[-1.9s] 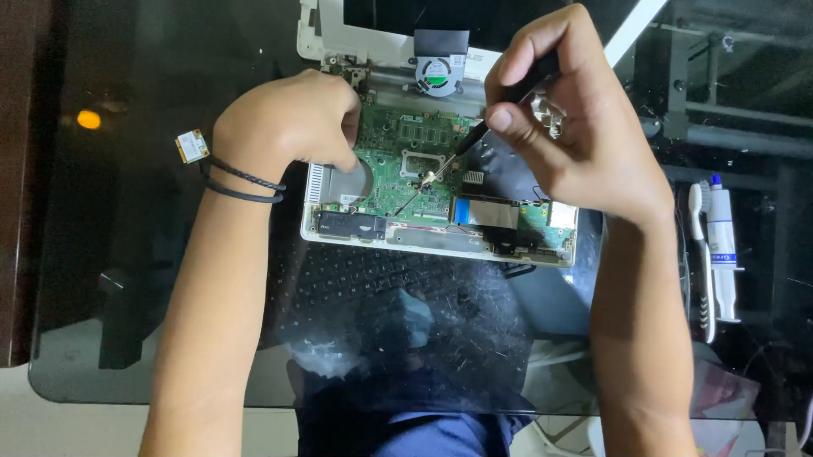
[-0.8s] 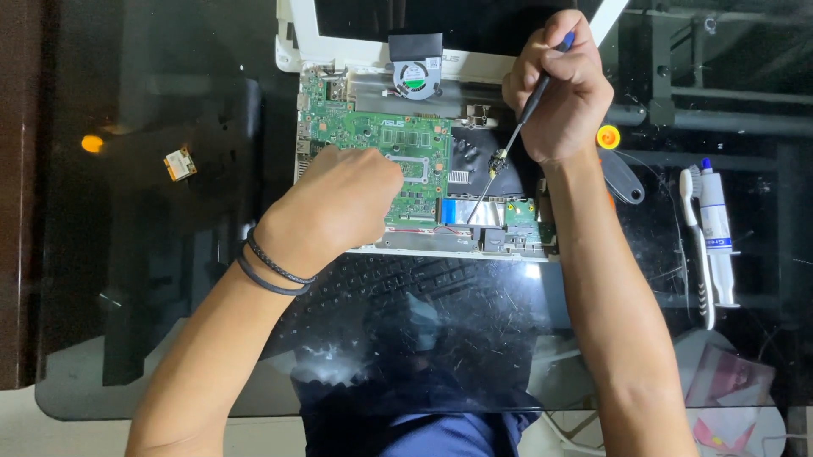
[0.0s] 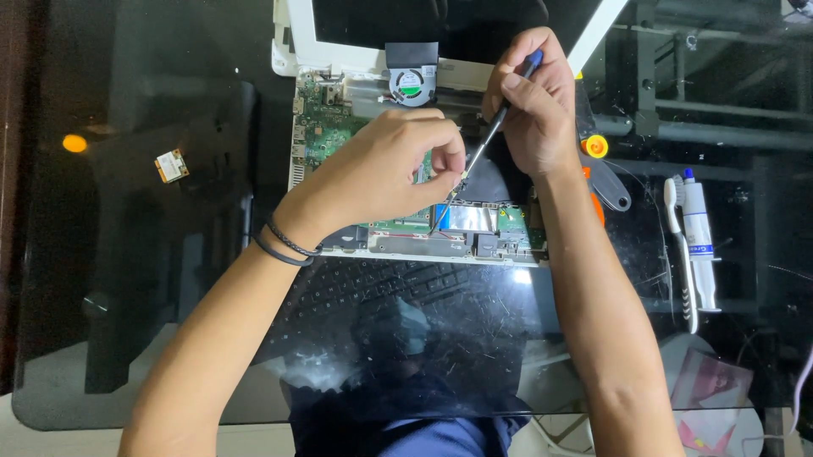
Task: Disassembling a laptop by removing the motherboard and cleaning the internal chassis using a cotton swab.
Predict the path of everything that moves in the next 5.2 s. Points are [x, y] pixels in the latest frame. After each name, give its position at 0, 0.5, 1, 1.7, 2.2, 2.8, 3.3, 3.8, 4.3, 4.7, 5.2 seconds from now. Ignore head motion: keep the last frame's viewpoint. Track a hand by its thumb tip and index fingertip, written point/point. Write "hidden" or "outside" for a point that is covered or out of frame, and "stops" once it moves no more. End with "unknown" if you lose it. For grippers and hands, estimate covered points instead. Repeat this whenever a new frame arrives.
green motherboard: [337, 142] [384, 168] [380, 167] [377, 167] [377, 165] [375, 165] [371, 165] [372, 161] [365, 165] stops
black and blue screwdriver: [489, 135] [531, 146] [518, 200] [511, 213] [513, 199] [509, 202] [517, 219] [509, 222] [504, 217] [504, 215] [510, 220]
left hand: [454, 173]/[448, 179] [333, 182]/[332, 152] [329, 189]/[301, 139] [325, 194]/[291, 120] [340, 197]/[284, 121] [326, 208]/[276, 140] [302, 202]/[282, 172] [292, 195]/[279, 182] [273, 199]/[250, 197] [273, 206]/[268, 211] [308, 173]/[267, 123]
right hand: [503, 78]/[512, 64] [521, 69]/[521, 58] [488, 140]/[493, 130] [442, 146]/[441, 151] [441, 135]/[450, 135] [447, 135]/[450, 125] [443, 134]/[447, 128] [445, 124]/[438, 119] [437, 136]/[438, 114] stops

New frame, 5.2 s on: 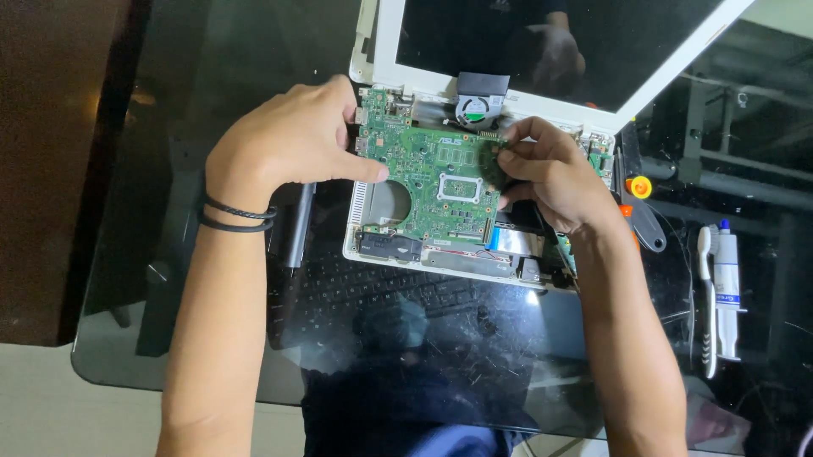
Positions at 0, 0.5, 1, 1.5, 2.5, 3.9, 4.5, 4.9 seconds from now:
green motherboard: [437, 178] [440, 179] [435, 180] [431, 181] [418, 174] [414, 171] [415, 166] [424, 163]
black and blue screwdriver: [559, 246] [561, 248] hidden hidden [553, 201] stops
left hand: [381, 178]/[347, 127] [383, 201]/[418, 111] [384, 168]/[418, 133] [385, 168]/[420, 127] [380, 87]/[389, 68] [379, 37]/[382, 35] stops
right hand: [500, 159]/[506, 143] [503, 159]/[506, 140] [484, 193]/[499, 143] [447, 249]/[461, 126] [425, 244]/[440, 159] [422, 248]/[447, 178] [427, 253]/[391, 204] [413, 240]/[404, 221]

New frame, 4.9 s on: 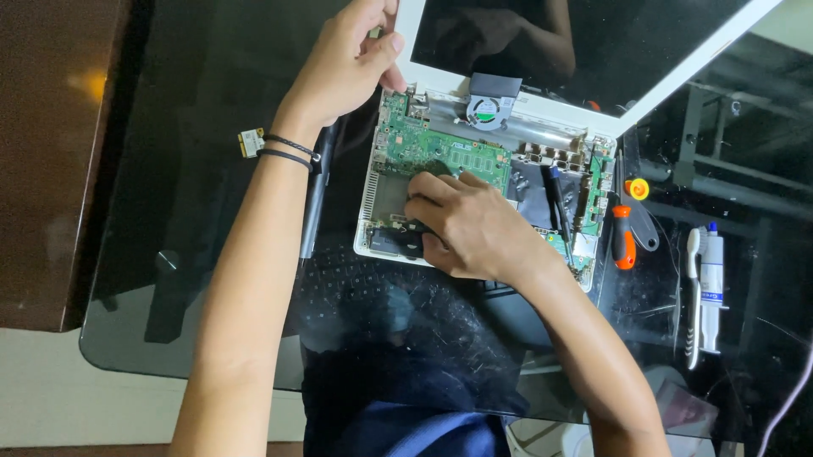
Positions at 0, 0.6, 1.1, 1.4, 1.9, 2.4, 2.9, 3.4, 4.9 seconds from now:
green motherboard: [438, 163] [431, 167] [434, 156] [436, 153] [413, 152] [278, 160] [291, 139] [305, 134] [305, 134]
left hand: [400, 35]/[404, 34] [405, 38]/[407, 34] [394, 35]/[378, 13] [458, 262]/[438, 291] [475, 280]/[451, 266] [489, 314]/[490, 284] [493, 309]/[489, 280] [471, 311]/[457, 275] [464, 292]/[460, 266]
right hand: [424, 238]/[416, 218] [425, 240]/[422, 215] [425, 235]/[427, 210] [425, 217]/[423, 204] [410, 240]/[388, 192] [276, 225]/[250, 153] [277, 198]/[259, 121] [307, 156]/[311, 112] [482, 120]/[503, 94]

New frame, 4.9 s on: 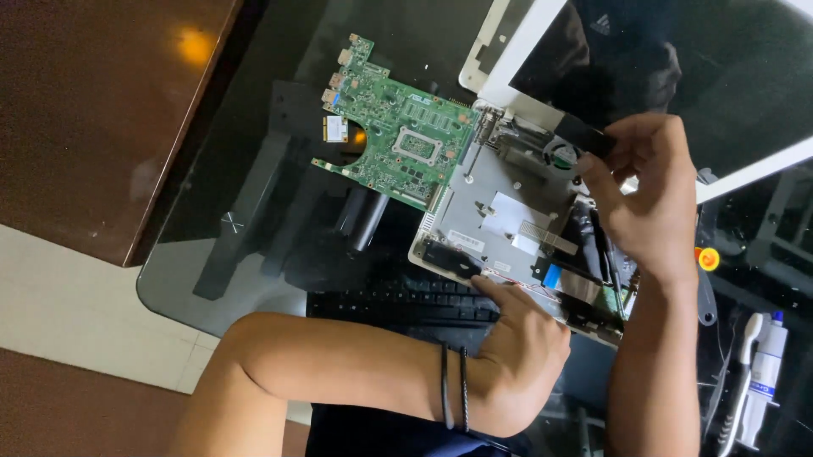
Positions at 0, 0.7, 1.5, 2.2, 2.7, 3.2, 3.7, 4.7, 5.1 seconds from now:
black and blue screwdriver: [607, 256] [607, 256] [607, 256] [607, 256] [632, 291] [663, 274] [782, 239] outside [764, 224]
small cooling fan: [572, 146] [368, 229] [391, 251] stops
left hand: [518, 324]/[516, 296] [530, 336]/[521, 296] [516, 280]/[500, 303] [508, 245]/[498, 269] [502, 312]/[519, 261] [504, 308]/[539, 278] [518, 294]/[523, 276] [516, 297]/[574, 272] [513, 293]/[525, 253]
right hand: [584, 159]/[615, 139] [375, 215]/[376, 191] [539, 199]/[526, 189] [548, 209]/[530, 204] [593, 241]/[622, 237] [646, 232]/[641, 203] outside outside outside/[802, 186]

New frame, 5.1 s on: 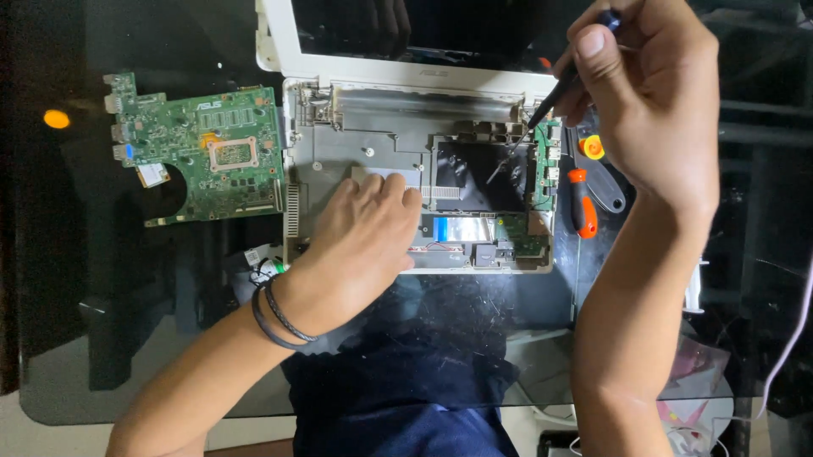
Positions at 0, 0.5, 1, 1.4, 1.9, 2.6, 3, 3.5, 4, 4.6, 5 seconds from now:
black and blue screwdriver: [549, 104] [498, 74] [487, 66] [404, 91] [477, 154] [705, 126] [682, 123] [605, 147] [610, 153] [615, 158] [615, 158]
white and black toothbrush: [676, 245] [676, 245] [676, 245] [676, 245] [676, 245] [676, 245] [676, 245] [676, 245] [676, 245] [685, 245] [724, 247]
left hand: [403, 258]/[397, 214] [382, 246]/[392, 250] [378, 241]/[392, 250] [387, 242]/[391, 232] [390, 252]/[355, 247] [376, 261]/[400, 223] [385, 269]/[399, 224] [388, 276]/[400, 221] [386, 266]/[401, 223] [389, 274]/[401, 221] [397, 272]/[404, 224]
right hand: [579, 32]/[582, 44] [559, 45]/[570, 44] [541, 52]/[539, 53] [459, 68]/[455, 63] [531, 146]/[546, 130] [792, 126]/[770, 115] [743, 133]/[711, 139] [608, 174]/[614, 171] [630, 168]/[630, 171] [655, 200]/[678, 210] [689, 193]/[685, 204]

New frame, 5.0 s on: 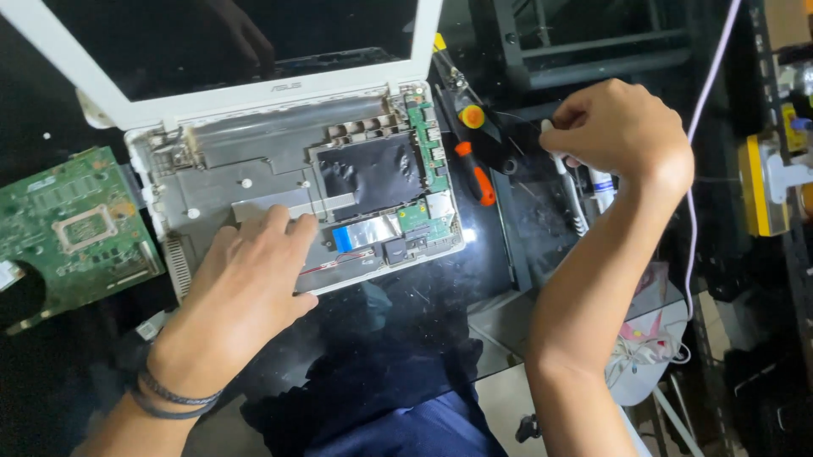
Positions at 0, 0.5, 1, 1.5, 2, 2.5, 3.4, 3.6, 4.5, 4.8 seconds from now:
white and black toothbrush: [570, 193] [601, 142] hidden outside [136, 272] [165, 281] [225, 277] [279, 262] [170, 281] [211, 248]
left hand: [309, 296]/[301, 247] [335, 279]/[300, 247] [350, 254]/[319, 199] [310, 221]/[321, 225] [336, 307]/[327, 270] [335, 311]/[317, 281] [347, 326]/[338, 275] [352, 298]/[334, 286] [360, 316]/[340, 282] [208, 189]/[217, 199]
right hand: [557, 141]/[558, 152] [531, 111]/[517, 94] [466, 113]/[447, 89] [277, 183]/[261, 166] [285, 216]/[277, 212] [303, 231]/[289, 236] [329, 248]/[328, 250] [366, 238]/[379, 240] [294, 243]/[268, 259] [321, 220]/[313, 221]

